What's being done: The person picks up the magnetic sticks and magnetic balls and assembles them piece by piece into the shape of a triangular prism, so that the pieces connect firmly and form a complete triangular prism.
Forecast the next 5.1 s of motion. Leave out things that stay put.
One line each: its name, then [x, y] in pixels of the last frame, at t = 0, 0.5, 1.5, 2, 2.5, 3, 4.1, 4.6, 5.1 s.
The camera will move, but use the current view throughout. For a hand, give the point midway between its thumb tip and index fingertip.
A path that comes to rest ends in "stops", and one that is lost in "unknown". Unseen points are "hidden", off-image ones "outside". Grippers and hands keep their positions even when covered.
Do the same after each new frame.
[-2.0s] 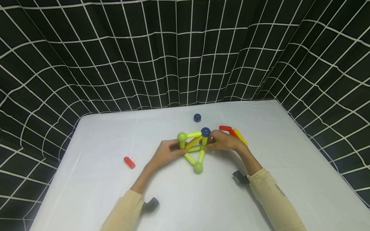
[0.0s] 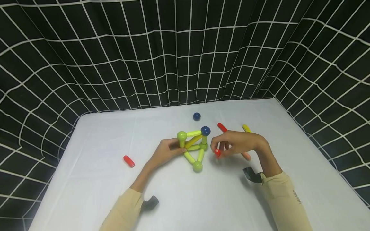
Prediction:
short red magnetic stick: [218, 153] [199, 161] stops
blue magnetic ball: [197, 116] [197, 116] [202, 121] [221, 123] [198, 155] stops
short red magnetic stick: [222, 127] [222, 127] [222, 127] [222, 127] [222, 127] [222, 127] [216, 130] [203, 146] [203, 145]
right hand: [220, 154] [203, 165] [203, 124] [217, 128] [201, 160] [221, 124] [219, 134] [207, 151] [208, 149]

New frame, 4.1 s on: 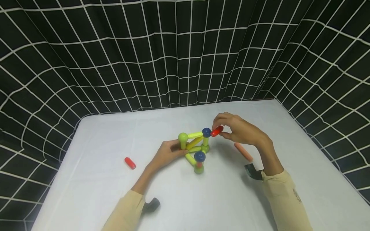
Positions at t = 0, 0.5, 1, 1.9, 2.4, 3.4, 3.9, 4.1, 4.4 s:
magnetic stick and ball frame: [195, 149] [195, 149] [195, 149] [195, 149] [195, 149] [195, 149] [196, 148] [196, 145] [194, 139]
short red magnetic stick: [199, 165] [199, 165] [199, 165] [199, 165] [199, 165] [199, 165] [202, 162] [206, 156] [205, 143]
blue magnetic ball: [199, 157] [199, 157] [199, 157] [199, 157] [199, 157] [199, 157] [204, 153] [208, 147] [207, 134]
short red magnetic stick: [217, 131] [204, 147] [204, 146] [205, 143] [205, 143] [205, 143] [205, 141] [204, 136] [197, 127]
short red magnetic stick: [130, 163] [130, 163] [130, 163] [130, 163] [149, 158] [190, 148] [193, 146] [195, 143] [194, 137]
right hand: [220, 135] [208, 152] [209, 151] [210, 145] [209, 149] [208, 147] [208, 146] [217, 137] unknown

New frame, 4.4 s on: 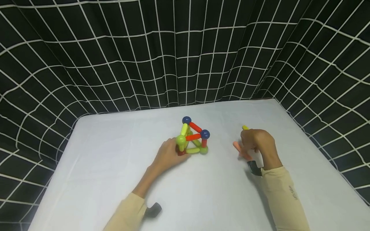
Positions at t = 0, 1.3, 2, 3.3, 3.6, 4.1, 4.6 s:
short red magnetic stick: [204, 142] hidden hidden [181, 143] stops
blue magnetic ball: [205, 134] [203, 133] [205, 134] [183, 136] [183, 136] [183, 136] [180, 134]
short red magnetic stick: [193, 137] [192, 137] [193, 137] [187, 126] stops
long orange magnetic stick: [242, 151] [190, 144] [194, 146] hidden hidden hidden hidden
long yellow magnetic stick: [246, 128] [246, 128] [246, 128] hidden [226, 145] [193, 145] [189, 141]
left hand: [189, 152] [187, 151] [188, 149] [187, 144] stops

